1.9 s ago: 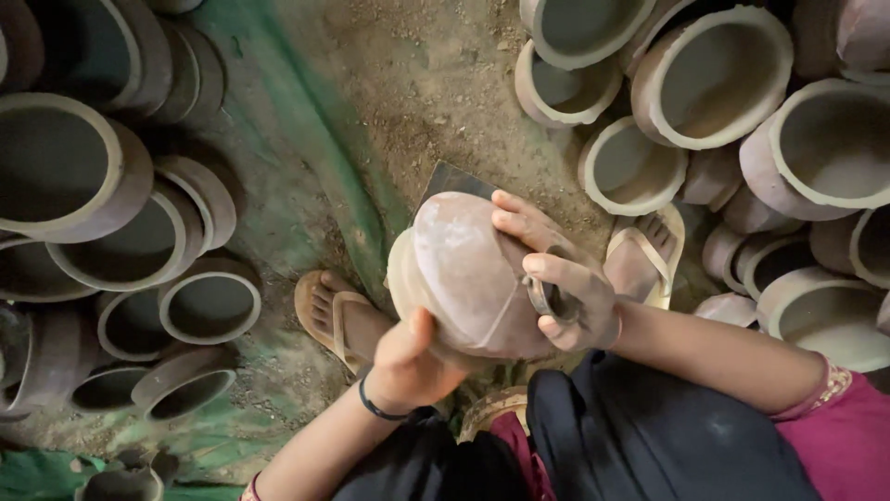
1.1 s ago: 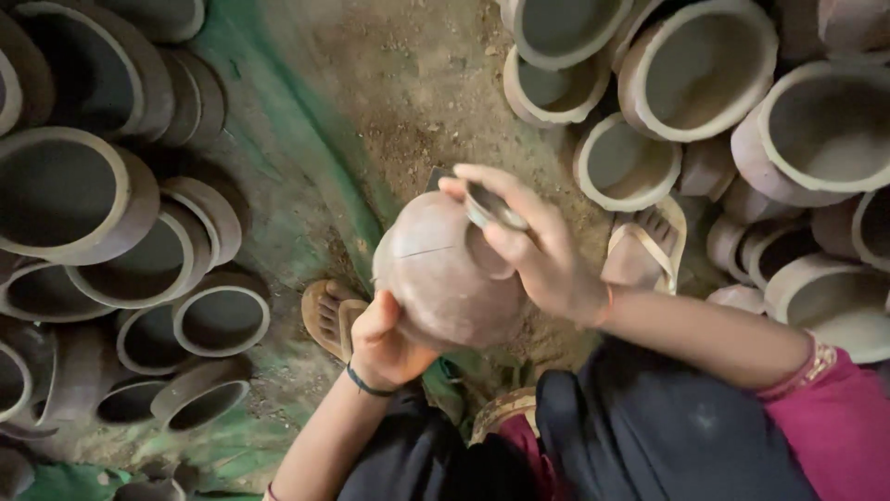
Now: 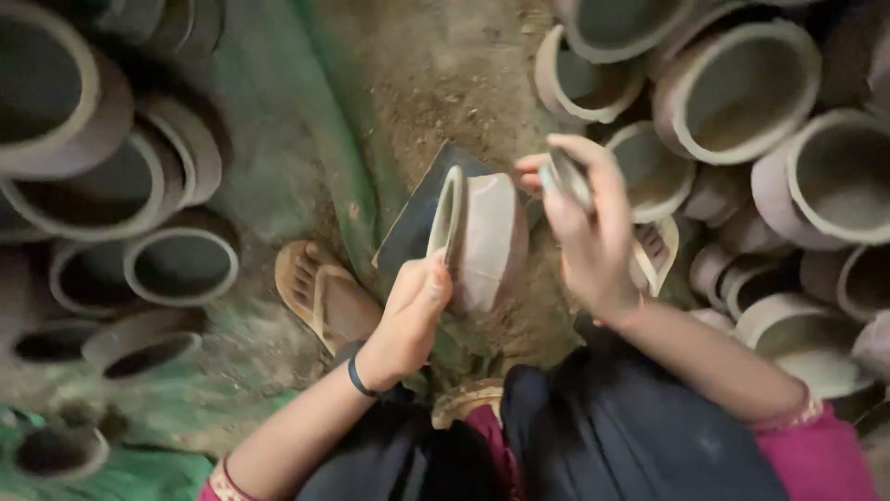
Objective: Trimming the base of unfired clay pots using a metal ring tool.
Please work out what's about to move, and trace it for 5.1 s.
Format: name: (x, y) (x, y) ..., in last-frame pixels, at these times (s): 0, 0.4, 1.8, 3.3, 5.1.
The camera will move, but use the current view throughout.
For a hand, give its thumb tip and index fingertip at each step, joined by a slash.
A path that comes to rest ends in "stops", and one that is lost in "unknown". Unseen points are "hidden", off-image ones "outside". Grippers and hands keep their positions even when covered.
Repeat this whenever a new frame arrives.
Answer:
unfired clay pot: (480, 241) (492, 252) (497, 252) (510, 266) (532, 251)
metal ring tool: (567, 181) (489, 304) (490, 296) (578, 288) hidden
left hand: (449, 268)/(472, 273) (457, 278)/(511, 304) (459, 262)/(512, 270) (454, 250)/(496, 250) (536, 300)/(568, 270)
right hand: (556, 187)/(542, 152) (465, 332)/(470, 253) (470, 331)/(464, 250) (568, 316)/(556, 232) unknown

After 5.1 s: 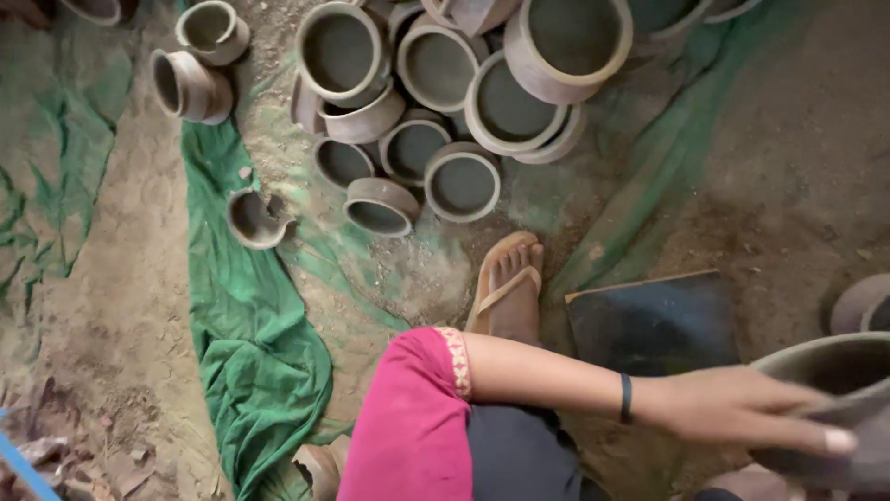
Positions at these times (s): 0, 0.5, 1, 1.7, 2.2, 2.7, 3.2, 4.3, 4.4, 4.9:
unfired clay pot: (832, 406) (832, 397) (836, 402) (821, 401) (771, 374) (771, 386) (751, 370) (761, 386) (757, 385) (745, 351)
metal ring tool: hidden (862, 444) (863, 456) (849, 447) outside (850, 476) (885, 495) (856, 481) (836, 447) (781, 429)
left hand: (822, 440)/(826, 446) (779, 479)/(822, 431) (745, 481)/(768, 456) (732, 475)/(755, 449) (734, 449)/(738, 419) (741, 461)/(761, 434) (715, 438)/(731, 408) (716, 419)/(732, 388) (719, 428)/(737, 392) (711, 318)/(738, 336)

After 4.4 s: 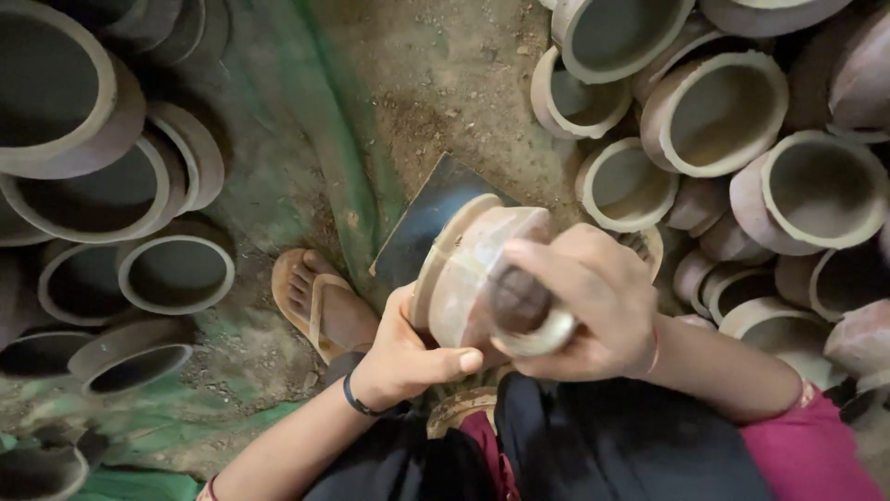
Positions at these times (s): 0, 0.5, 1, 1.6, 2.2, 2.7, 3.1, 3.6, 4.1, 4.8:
unfired clay pot: (480, 276) (459, 246) (508, 244) (460, 236) (464, 249) (498, 249) (458, 226) (460, 236) (445, 230) (475, 254)
metal ring tool: (528, 309) (507, 310) (501, 151) (530, 294) (511, 315) (507, 167) (511, 288) (497, 282) (469, 285) (562, 207)
left hand: (470, 357)/(482, 285) (397, 262)/(456, 227) (515, 325)/(489, 319) (377, 216)/(420, 195) (399, 227)/(441, 205) (490, 283)/(492, 292) (384, 208)/(426, 186) (410, 221)/(446, 203) (407, 225)/(439, 205) (390, 225)/(437, 207)
right hand: (500, 335)/(533, 244) (468, 323)/(500, 268) (505, 162)/(493, 128) (510, 298)/(514, 270) (490, 318)/(481, 283) (514, 173)/(485, 157) (496, 292)/(501, 222) (478, 310)/(479, 233) (457, 295)/(459, 244) (582, 223)/(542, 164)

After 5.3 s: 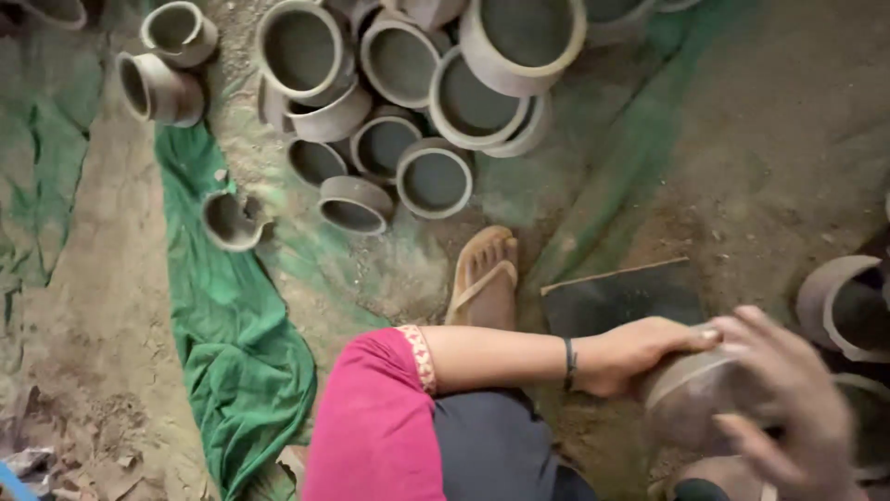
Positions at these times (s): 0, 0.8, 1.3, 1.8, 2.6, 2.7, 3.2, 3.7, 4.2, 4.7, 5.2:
unfired clay pot: (706, 401) (730, 326) (736, 335) (726, 322) (720, 292) (710, 296) (681, 327) (685, 311) (679, 318) (719, 344) (719, 385)
metal ring tool: (829, 350) (819, 333) (808, 292) (759, 324) (744, 373) (791, 361) (818, 361) (738, 415) (819, 435) (713, 438) (827, 361)
left hand: (705, 337)/(725, 356) (683, 268)/(717, 273) (703, 285)/(732, 295) (714, 281)/(731, 309) (673, 244)/(699, 248) (642, 239)/(678, 247) (634, 255)/(674, 268) (622, 250)/(662, 253) (626, 259)/(675, 269) (673, 327)/(727, 363) (707, 407)/(716, 413)
right hand: (728, 404)/(741, 342) (816, 362)/(801, 299) (802, 319)/(794, 274) (735, 333)/(770, 280) (716, 361)/(762, 328) (762, 358)/(817, 329) (760, 379)/(847, 308) (667, 416)/(746, 375) (743, 433)/(834, 389) (685, 417)/(710, 385) (808, 364)/(823, 329)

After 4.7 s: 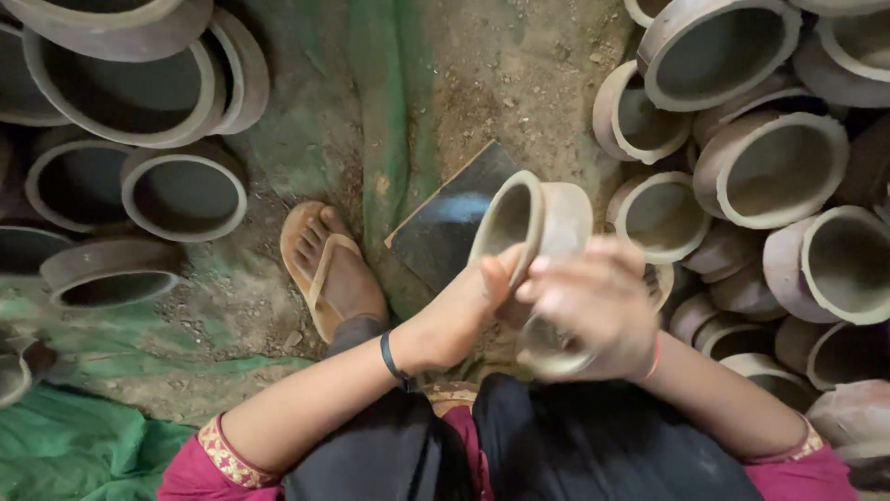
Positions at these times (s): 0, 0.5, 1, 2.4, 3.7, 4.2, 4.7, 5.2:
unfired clay pot: (533, 244) (548, 283) (508, 261) (493, 252) (489, 256) (489, 256) (480, 248) (482, 251)
metal ring tool: (559, 341) (623, 211) (558, 252) (547, 268) (531, 282) (529, 273) (514, 261) (510, 260)
left hand: (478, 255)/(555, 249) (542, 317)/(560, 307) (545, 352)/(549, 283) (521, 338)/(535, 254) (504, 319)/(525, 258) (495, 242)/(524, 247) (470, 225)/(522, 244) (476, 222)/(515, 241)
right hand: (533, 332)/(536, 294) (607, 225)/(611, 180) (554, 276)/(558, 206) (534, 303)/(543, 224) (523, 302)/(536, 229) (522, 288)/(533, 225) (509, 276)/(525, 210) (503, 267)/(512, 216)

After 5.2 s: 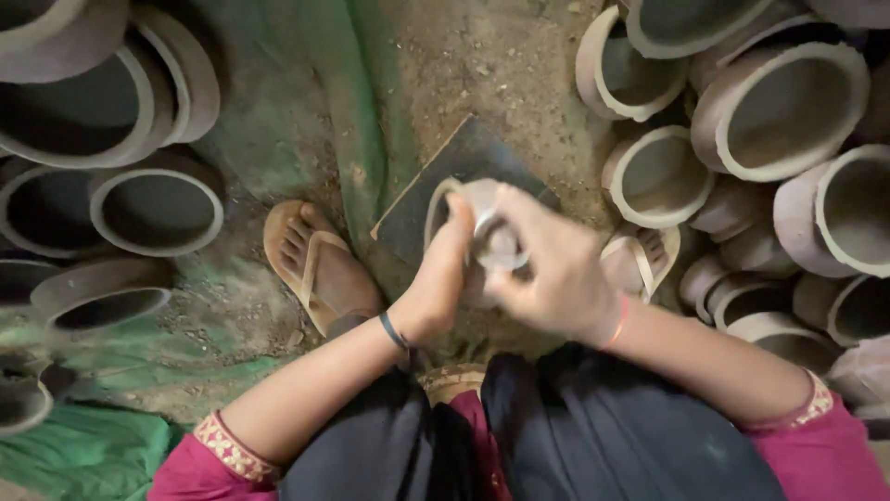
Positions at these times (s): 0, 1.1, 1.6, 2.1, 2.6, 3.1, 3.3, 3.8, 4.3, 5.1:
unfired clay pot: (473, 234) (422, 189) (448, 228) (449, 224) (464, 231) (467, 229) (460, 223) (469, 247) (444, 217) (475, 249)
metal ring tool: (501, 241) hidden (560, 172) (489, 196) (502, 186) (515, 176) (491, 190) (490, 188) (488, 185) hidden
dark square board: (459, 164) (525, 175) (443, 204) stops
left hand: (464, 204)/(508, 220) (406, 187)/(414, 160) (458, 280)/(454, 273) (488, 260)/(486, 205) (484, 268)/(501, 229) (484, 263)/(497, 221) (495, 254)/(497, 203) (500, 267)/(508, 231) (517, 242)/(477, 177) (510, 283)/(517, 265)
right hand: (494, 249)/(500, 195) (443, 280)/(431, 258) (548, 182)/(543, 149) (505, 198)/(480, 170) (417, 228)/(404, 224) (527, 168)/(495, 158) (503, 190)/(479, 170) (412, 258)/(410, 248) (509, 179)/(478, 160) (420, 275)/(417, 266)

